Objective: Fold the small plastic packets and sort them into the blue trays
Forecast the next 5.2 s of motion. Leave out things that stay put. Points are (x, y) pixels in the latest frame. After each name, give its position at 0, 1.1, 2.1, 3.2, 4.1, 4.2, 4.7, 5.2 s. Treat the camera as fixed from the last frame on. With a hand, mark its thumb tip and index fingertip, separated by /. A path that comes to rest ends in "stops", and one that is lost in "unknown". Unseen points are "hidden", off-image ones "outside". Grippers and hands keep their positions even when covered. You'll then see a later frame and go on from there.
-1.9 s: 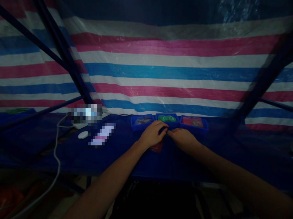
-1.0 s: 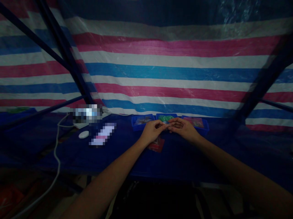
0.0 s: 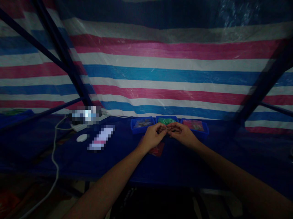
small red plastic packet: (167, 129) (167, 137) (167, 135) (168, 135) (168, 134) (168, 135) (167, 136) (165, 136)

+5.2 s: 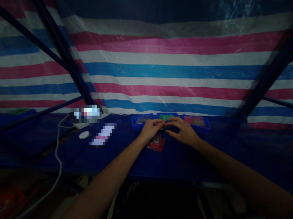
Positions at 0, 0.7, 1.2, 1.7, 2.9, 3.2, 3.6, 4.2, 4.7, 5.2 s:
small red plastic packet: (164, 127) (166, 124) (166, 125) (158, 141) stops
small red plastic packet: (142, 120) (142, 120) (142, 120) hidden (165, 122) (166, 124) (165, 133) (166, 124) stops
left hand: (165, 123)/(166, 122) (168, 130)/(166, 120) (166, 124)/(163, 117) (146, 118)/(149, 119) (158, 123)/(158, 121) (158, 129)/(159, 128) (156, 126)/(161, 126) (160, 122)/(160, 116) stops
right hand: (168, 132)/(165, 126) (169, 127)/(168, 120) (170, 125)/(170, 121) (162, 150)/(155, 140) (176, 118)/(174, 119) (175, 119)/(173, 120) (169, 126)/(166, 129) (172, 122)/(168, 120) stops

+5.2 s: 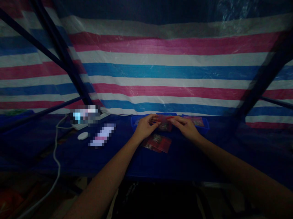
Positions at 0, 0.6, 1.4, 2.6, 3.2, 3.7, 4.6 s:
small red plastic packet: (165, 123) (165, 125) (165, 124) (166, 123) (157, 113) (188, 108) (191, 119)
left hand: (160, 123)/(160, 117) (165, 127)/(166, 125) (165, 125)/(164, 121) (164, 125)/(165, 120) (156, 117)/(154, 115) (164, 124)/(163, 123) (164, 127)/(165, 125)
right hand: (172, 122)/(168, 121) (170, 125)/(167, 127) (169, 127)/(168, 124) (171, 123)/(168, 121) (172, 122)/(173, 114) (192, 108)/(193, 106) (194, 115)/(197, 118)

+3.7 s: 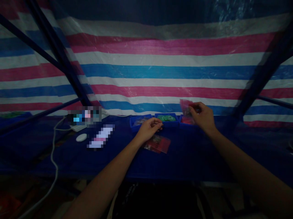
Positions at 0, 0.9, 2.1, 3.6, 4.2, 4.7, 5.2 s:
small red plastic packet: (157, 142) (157, 142) (161, 139) (165, 127) (165, 126) (166, 127) (168, 125)
small red plastic packet: (186, 108) (189, 119) (196, 120) stops
left hand: (163, 124)/(162, 123) (163, 127)/(164, 126) (164, 133)/(165, 128) (165, 129)/(164, 120) (163, 124)/(163, 123) (163, 125)/(163, 123) (165, 128)/(165, 124)
right hand: (191, 108)/(191, 106) (193, 115)/(195, 118) (166, 139)/(163, 130) (169, 127)/(170, 120) (170, 125)/(170, 119) (171, 124)/(172, 120) (170, 127)/(170, 122)

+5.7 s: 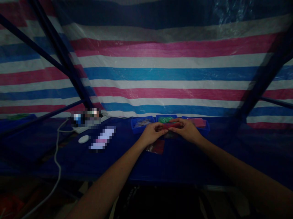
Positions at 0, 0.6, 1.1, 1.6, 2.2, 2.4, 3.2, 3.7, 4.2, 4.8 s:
small red plastic packet: (169, 129) (170, 128) (166, 129) (170, 125) (171, 122) (188, 113) (190, 121) (196, 121) stops
small red plastic packet: (156, 147) (156, 147) (156, 147) (156, 147) (156, 147) (156, 147) (156, 147) (156, 147) (160, 142) (167, 127)
left hand: (168, 131)/(167, 129) (174, 139)/(172, 129) (166, 130)/(166, 128) (167, 128)/(166, 128) (165, 124)/(162, 117) (164, 124)/(161, 118) (165, 128)/(166, 123) (162, 126)/(166, 125) (163, 125)/(165, 122) (166, 127)/(167, 125)
right hand: (171, 129)/(171, 123) (170, 127)/(171, 120) (174, 121)/(175, 116) (174, 122)/(174, 122) (175, 122)/(172, 120) (188, 114)/(186, 111) (192, 120)/(193, 119) (175, 130)/(175, 129) (168, 145)/(163, 143) (172, 128)/(171, 124)

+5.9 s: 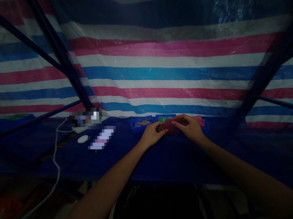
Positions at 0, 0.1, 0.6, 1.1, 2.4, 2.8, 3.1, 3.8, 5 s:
small red plastic packet: (170, 127) (171, 126) (168, 127) (168, 124) (190, 112) (190, 120) (186, 119) stops
blue plastic tray: (201, 125) (201, 125) (201, 125) (201, 125) (201, 125) (201, 125) (201, 125) (201, 125) (185, 121)
left hand: (168, 131)/(167, 127) (168, 131)/(167, 126) (169, 132)/(168, 128) (162, 123)/(160, 119) (168, 137)/(170, 129) (169, 137)/(171, 129) (168, 137)/(171, 129) (169, 138)/(171, 130) (165, 128)/(170, 121)
right hand: (174, 123)/(174, 120) (174, 124)/(174, 118) (173, 124)/(174, 119) (174, 124)/(174, 119) (194, 109)/(196, 101) (192, 118)/(195, 118) (188, 118)/(189, 116) (182, 129)/(185, 124) (194, 126)/(189, 108)

